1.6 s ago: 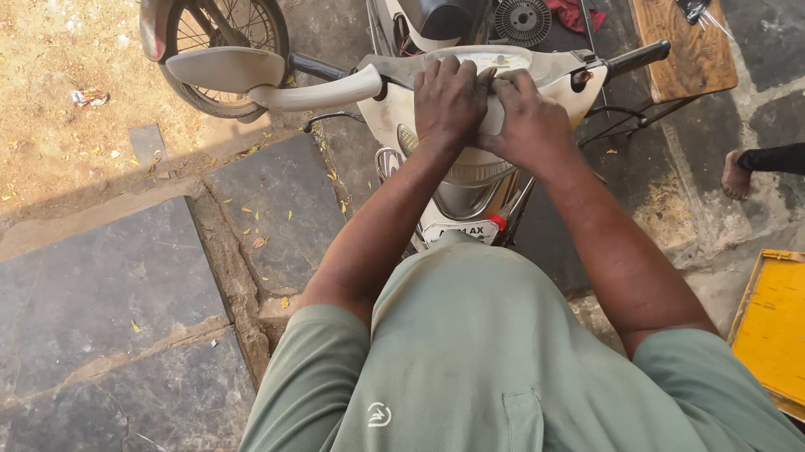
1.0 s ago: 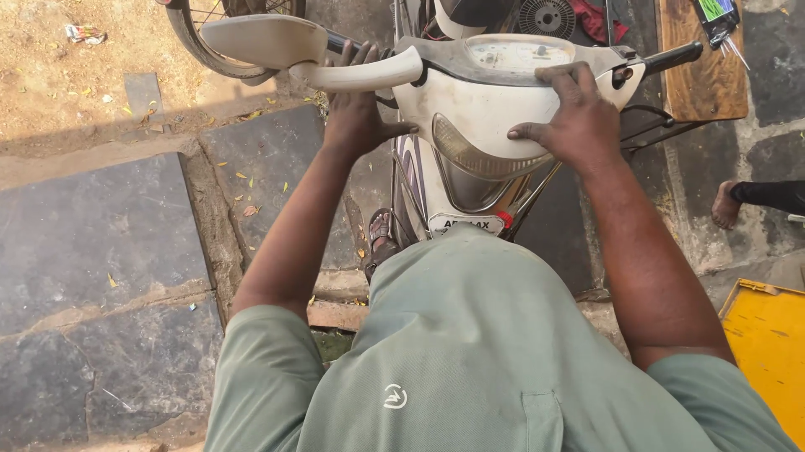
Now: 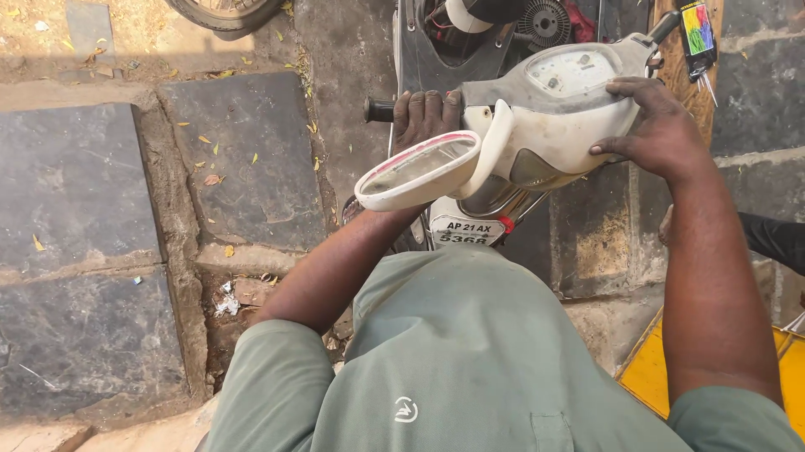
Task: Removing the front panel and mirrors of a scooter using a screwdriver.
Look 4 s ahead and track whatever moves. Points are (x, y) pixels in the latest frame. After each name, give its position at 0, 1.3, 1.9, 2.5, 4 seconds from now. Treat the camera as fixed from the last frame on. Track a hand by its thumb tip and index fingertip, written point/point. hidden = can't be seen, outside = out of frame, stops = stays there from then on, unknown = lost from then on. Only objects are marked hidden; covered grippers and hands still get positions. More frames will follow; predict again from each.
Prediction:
white scooter handlebar assembly with speedometer and mirror: (553, 110) (574, 107) (554, 101) (555, 103) (592, 111)
left hand: (464, 139)/(449, 90) (570, 121)/(575, 91) (565, 116)/(573, 91) (556, 106)/(560, 89) (554, 89)/(545, 86)
right hand: (596, 155)/(613, 87) (654, 135)/(676, 97) (629, 152)/(664, 100) (616, 162)/(664, 109) (652, 162)/(702, 125)

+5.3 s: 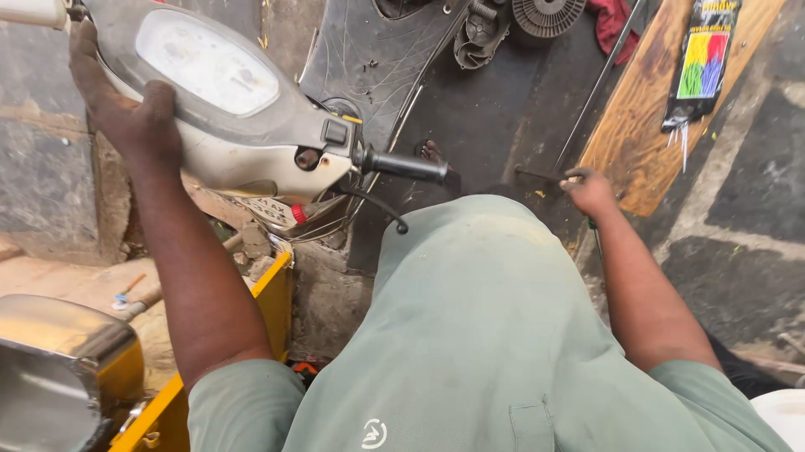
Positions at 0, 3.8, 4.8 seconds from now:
white scooter handlebar assembly with speedometer and mirror: (201, 107) (159, 117) (136, 127)
left hand: (154, 96)/(82, 27) (123, 108)/(72, 87) (258, 144)/(259, 127)
right hand: (561, 182)/(568, 175) (406, 78)/(412, 74) (306, 137)/(300, 126)

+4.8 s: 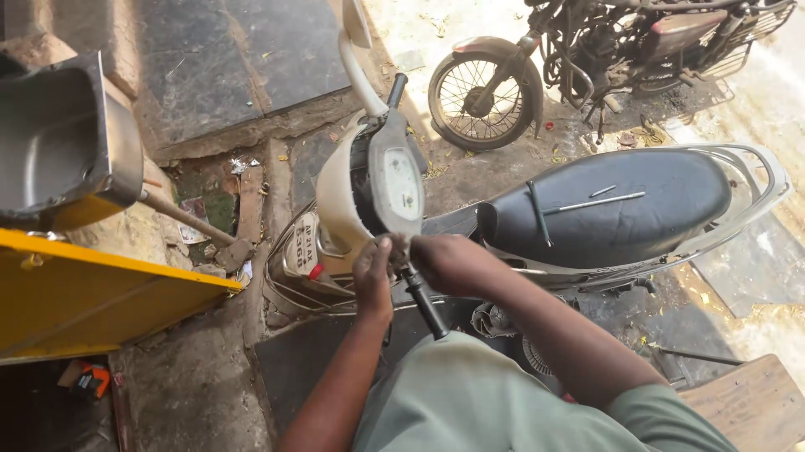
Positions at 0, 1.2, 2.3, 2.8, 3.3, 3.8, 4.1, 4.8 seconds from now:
white scooter handlebar assembly with speedometer and mirror: (375, 186) (346, 224) (368, 207) (375, 206) (373, 204) (376, 208) (375, 206) (367, 206)
left hand: (387, 239)/(394, 234) (302, 288)/(347, 275) (339, 219)/(343, 226) (345, 230)/(348, 253) (377, 258)/(379, 267) (376, 254)/(376, 264) (379, 257)/(378, 263) (383, 260)/(380, 269)
right hand: (417, 263)/(418, 256) (342, 322)/(336, 312) (423, 237)/(428, 249) (424, 240)/(425, 254) (423, 239)/(424, 251) (433, 246)/(431, 243) (426, 244)/(429, 241) (392, 266)/(395, 261)

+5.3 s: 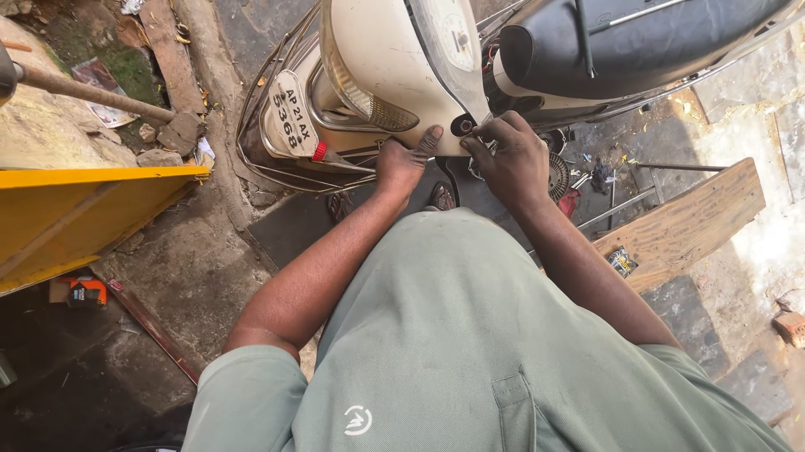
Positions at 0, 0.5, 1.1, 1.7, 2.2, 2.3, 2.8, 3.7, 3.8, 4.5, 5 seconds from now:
white scooter handlebar assembly with speedometer and mirror: (418, 53) (408, 29) (404, 26) (405, 32) (410, 41) (420, 38) (412, 36) (416, 37) (416, 36) (416, 37) (422, 36)
left hand: (442, 131)/(430, 140) (445, 135)/(431, 141) (445, 135)/(434, 142) (447, 139)/(435, 149) (418, 131)/(410, 160) (380, 115)/(379, 147) (342, 81)/(354, 119) (346, 76)/(343, 96) (345, 76)/(342, 95) (344, 78)/(338, 96) (345, 75)/(347, 98)
right hand: (463, 142)/(476, 135) (474, 139)/(485, 134) (477, 145)/(483, 140) (479, 145)/(488, 140) (492, 148)/(499, 143) (491, 147)/(499, 143) (492, 150)/(500, 144) (481, 151)/(499, 141) (483, 152)/(498, 140) (487, 151)/(498, 139) (492, 150)/(496, 138)

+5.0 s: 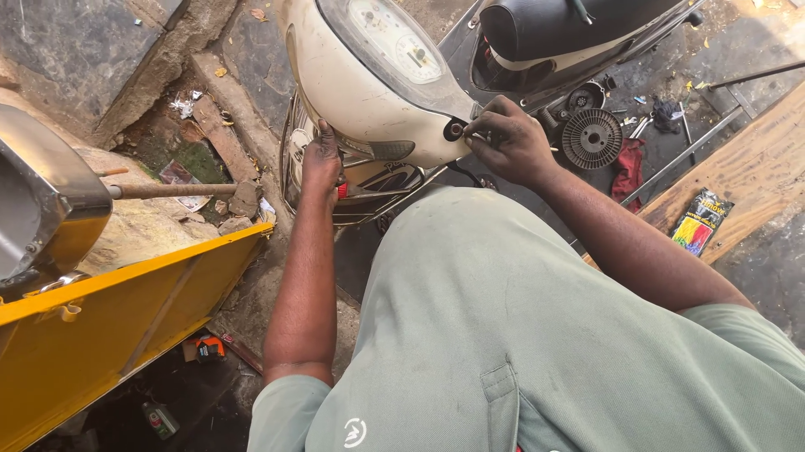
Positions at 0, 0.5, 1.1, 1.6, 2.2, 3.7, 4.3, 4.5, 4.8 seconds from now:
white scooter handlebar assembly with speedometer and mirror: (375, 63) (374, 63) (373, 64) (375, 63) (381, 63) (374, 65) (360, 61) stops
white cable tie: (553, 149) (554, 147) (550, 142) (551, 141) hidden (573, 166) hidden hidden hidden
left hand: (323, 120)/(341, 136) (323, 120)/(341, 138) (323, 120)/(339, 132) (321, 119)/(343, 135) (360, 133)/(312, 110) (357, 130)/(386, 48) (357, 130)/(377, 53) (353, 131)/(375, 55) (352, 134)/(375, 55)
right hand: (467, 145)/(468, 132) (463, 141)/(470, 131) (463, 141)/(470, 131) (465, 142)/(469, 131) (482, 117)/(490, 111) (461, 158)/(495, 105) (473, 145)/(483, 132) (461, 136)/(466, 128) (458, 133)/(461, 123)

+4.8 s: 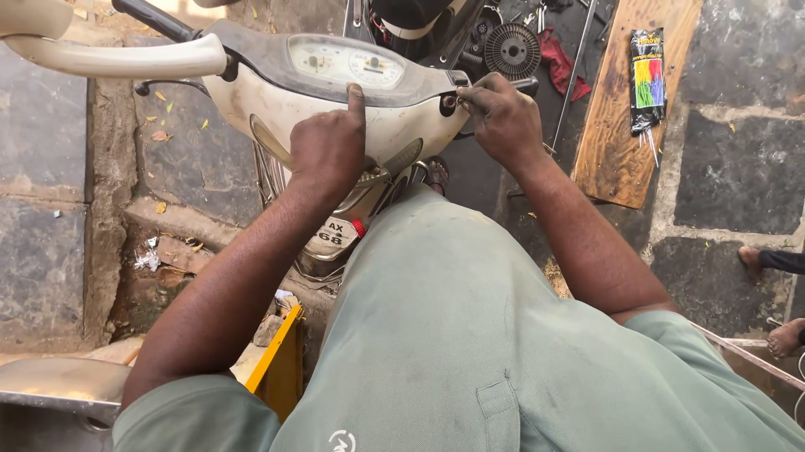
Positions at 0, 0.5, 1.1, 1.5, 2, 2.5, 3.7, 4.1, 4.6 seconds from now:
left hand: (370, 167)/(350, 85) (368, 168)/(348, 86) (371, 168)/(350, 85) (372, 172)/(348, 85) (372, 172)/(349, 85) (372, 172)/(347, 84) (373, 172)/(349, 85) (394, 139)/(390, 90) (411, 134)/(399, 106)

